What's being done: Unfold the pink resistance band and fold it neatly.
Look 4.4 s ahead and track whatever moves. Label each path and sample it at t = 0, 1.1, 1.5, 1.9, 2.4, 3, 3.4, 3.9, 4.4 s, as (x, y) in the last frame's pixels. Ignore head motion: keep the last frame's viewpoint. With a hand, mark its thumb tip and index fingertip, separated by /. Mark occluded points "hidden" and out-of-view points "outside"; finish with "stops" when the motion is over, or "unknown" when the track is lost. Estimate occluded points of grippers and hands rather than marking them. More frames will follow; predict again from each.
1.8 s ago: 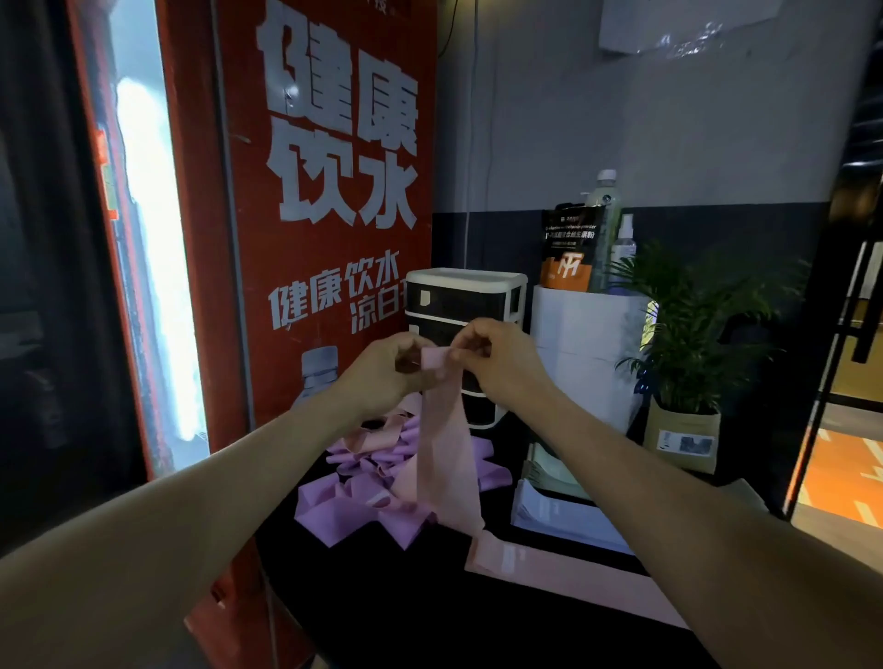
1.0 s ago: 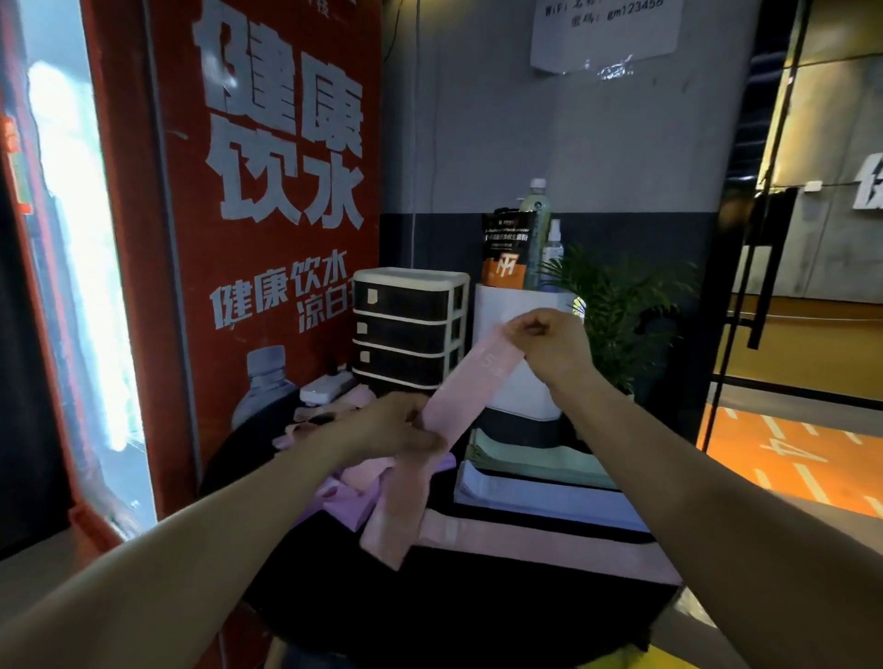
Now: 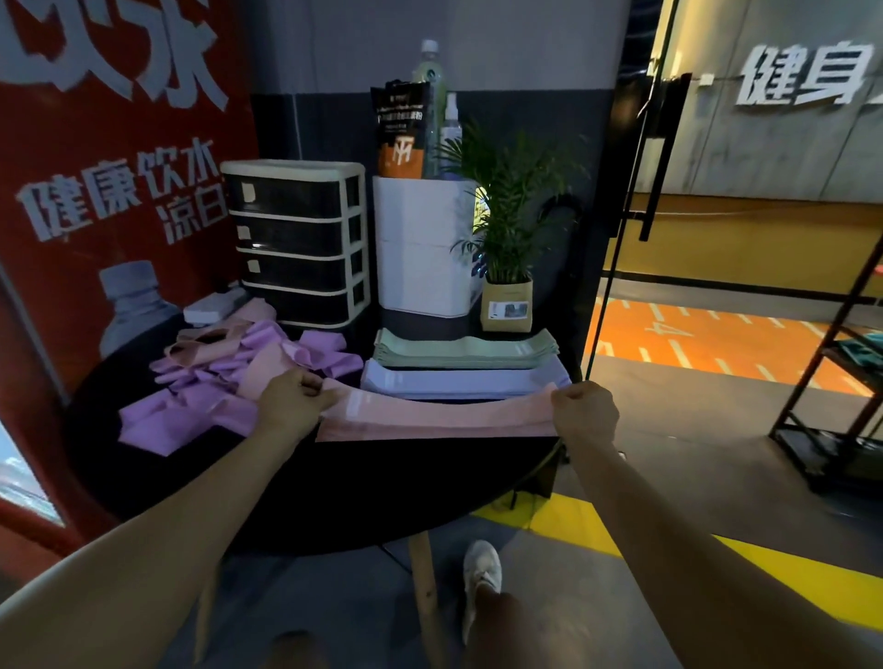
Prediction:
pink resistance band: (441, 414) (438, 425) (431, 424) (433, 423) (347, 413) stops
pink resistance band: (265, 367) (265, 367) (265, 367) (265, 367) (265, 367) (261, 365) (235, 340) (254, 266) (212, 293)
purple resistance band: hidden hidden hidden hidden hidden (306, 334) (309, 343) (297, 307) (266, 314)
left hand: (338, 392)/(322, 392) (343, 415)/(330, 412) (369, 437)/(354, 400) (365, 435)/(354, 415) (330, 403)/(327, 389) (259, 367)/(257, 359) (246, 287)/(243, 279) (236, 179)/(237, 164) (174, 206)/(174, 190)
right hand: (558, 385)/(558, 397) (434, 433)/(442, 410) (443, 428)/(442, 412) (448, 426)/(440, 414) (408, 404)/(403, 390) (289, 357)/(283, 350) (288, 308)/(288, 302) (272, 250)/(269, 246) (258, 296)/(268, 295)

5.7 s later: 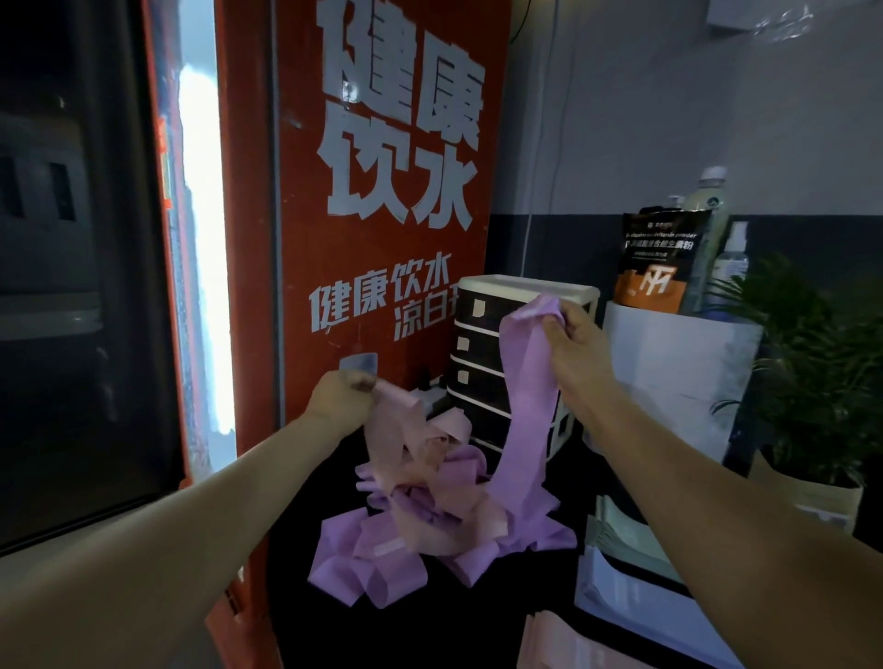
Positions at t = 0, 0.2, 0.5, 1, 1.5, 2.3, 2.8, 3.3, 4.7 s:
pink resistance band: (408, 469) (424, 450) (435, 410) (448, 418) (506, 463) (508, 460) (519, 416) (587, 537) outside
purple resistance band: (527, 407) (518, 458) (523, 506) (523, 506) hidden hidden hidden hidden hidden
left hand: (369, 393)/(378, 384) (390, 360)/(400, 348) (426, 307)/(431, 295) (422, 298)/(427, 305) (482, 352)/(477, 333) (516, 332)/(529, 325) (440, 345)/(436, 341) (468, 449)/(467, 442) (544, 646)/(528, 613)
right hand: (548, 312)/(539, 302) (518, 390)/(510, 374) (492, 367)/(488, 362) (465, 358)/(468, 357) (508, 352)/(523, 331) (520, 366)/(522, 344) (544, 442)/(569, 461) (742, 658)/outside outside

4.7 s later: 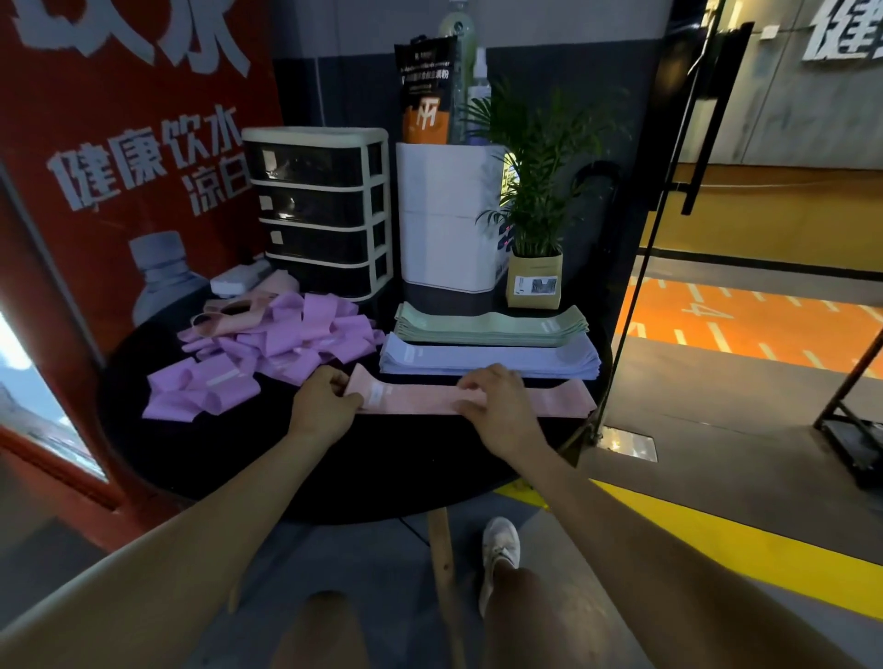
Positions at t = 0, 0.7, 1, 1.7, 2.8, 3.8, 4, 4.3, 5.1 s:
pink resistance band: (228, 317) (228, 317) (228, 317) (228, 317) (248, 290) (276, 222) (299, 355) (311, 333) (269, 329)
left hand: (354, 396)/(344, 383) (344, 399)/(342, 376) (354, 401)/(354, 377) (349, 379)/(341, 351) (228, 282)/(232, 282) (223, 242)/(216, 221) (189, 238)/(188, 234) (235, 274)/(232, 251) (247, 231)/(244, 231)
right hand: (457, 400)/(462, 381) (454, 405)/(449, 387) (456, 404)/(443, 392) (429, 370)/(420, 353) (292, 294)/(294, 285) (352, 205)/(337, 196) (362, 219)/(348, 214) (347, 217)/(333, 211) (286, 243)/(273, 225)

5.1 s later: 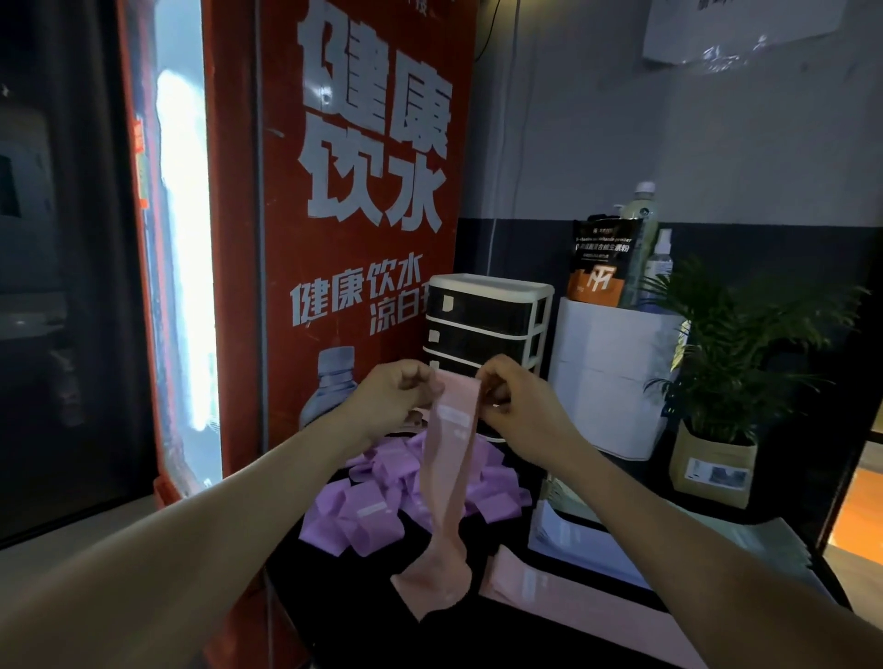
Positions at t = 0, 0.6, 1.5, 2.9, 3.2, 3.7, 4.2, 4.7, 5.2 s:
pink resistance band: (444, 490) (427, 493) (555, 465) (633, 600) (652, 620) (642, 628) (612, 620) stops
left hand: (443, 387)/(443, 388) (440, 402)/(449, 376) (543, 317)/(556, 308) (486, 504)/(484, 488) (491, 532)/(500, 545) (494, 568)/(491, 570) (495, 565)/(485, 565) (486, 551)/(482, 557) (486, 549)/(481, 553)
right hand: (477, 404)/(472, 388) (459, 373)/(455, 375) (539, 381)/(542, 371) (805, 664)/(791, 657) (832, 633)/(821, 624) (818, 649)/(808, 645) (614, 629)/(612, 590) (623, 624)/(617, 598) (627, 625)/(619, 603)

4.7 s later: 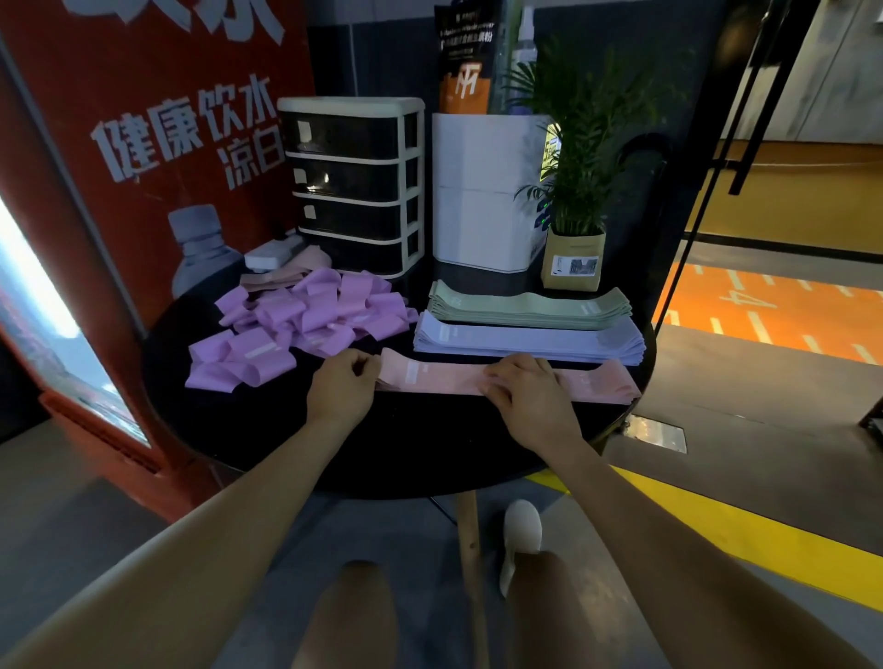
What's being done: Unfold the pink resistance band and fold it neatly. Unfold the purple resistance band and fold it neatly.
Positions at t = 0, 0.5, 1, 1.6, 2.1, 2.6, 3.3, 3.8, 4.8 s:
pink resistance band: (476, 379) (475, 382) (521, 387) (538, 377) (505, 376) (436, 313) stops
pink resistance band: (292, 269) (292, 269) (292, 269) (292, 269) (292, 269) (292, 269) (301, 257) (309, 263) (320, 156)
left hand: (372, 357)/(372, 364) (370, 354)/(368, 359) (482, 366)/(472, 326) (512, 394)/(500, 355) (470, 392)/(466, 345) (417, 339)/(419, 323) (286, 267)/(283, 253) (315, 275)/(306, 272) (307, 121)/(310, 129)
right hand: (486, 380)/(484, 366) (488, 380)/(485, 369) (623, 356)/(631, 350) (632, 370)/(623, 381) (517, 387)/(519, 355) (463, 332)/(460, 319) (329, 253)/(331, 246) (327, 256)/(325, 247) (327, 156)/(337, 114)

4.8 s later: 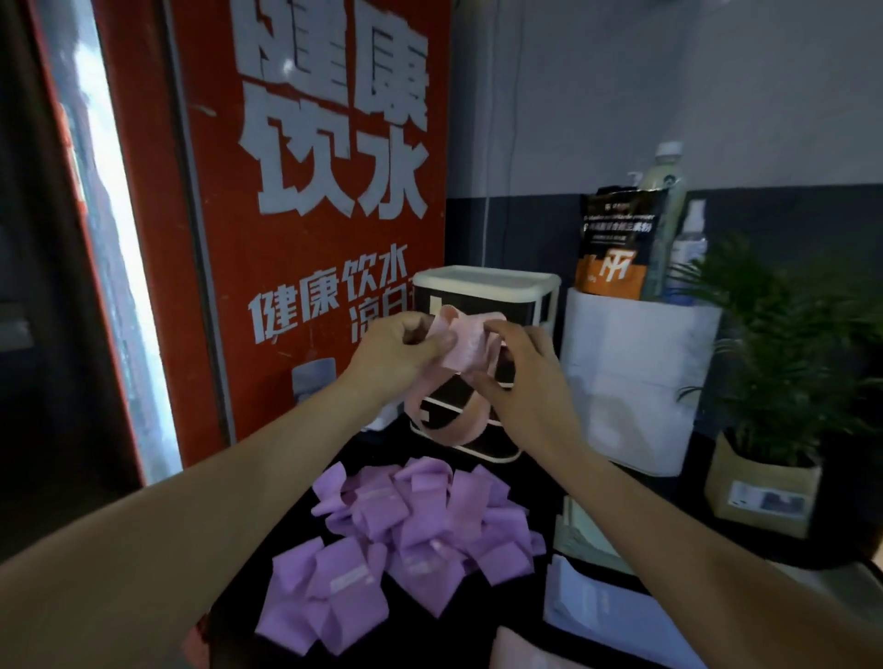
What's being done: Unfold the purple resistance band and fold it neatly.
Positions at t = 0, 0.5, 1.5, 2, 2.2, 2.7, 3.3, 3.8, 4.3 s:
pink resistance band: (458, 366) (500, 455) (462, 499) (432, 502) (441, 503) (440, 479) (490, 410) (482, 423) (485, 441)
left hand: (452, 333)/(454, 340) (461, 388)/(458, 427) (444, 395)/(462, 405) (449, 381)/(438, 413) (451, 428)/(460, 423) (452, 373)/(466, 380) (420, 476)/(408, 469) (377, 440)/(378, 435) (374, 455)/(377, 436)
right hand: (468, 370)/(485, 324) (549, 380)/(537, 401) (480, 403)/(454, 398) (506, 372)/(481, 366) (521, 362)/(497, 353) (457, 379)/(454, 369) (562, 361)/(552, 357) (583, 390)/(573, 386) (614, 395)/(599, 409)

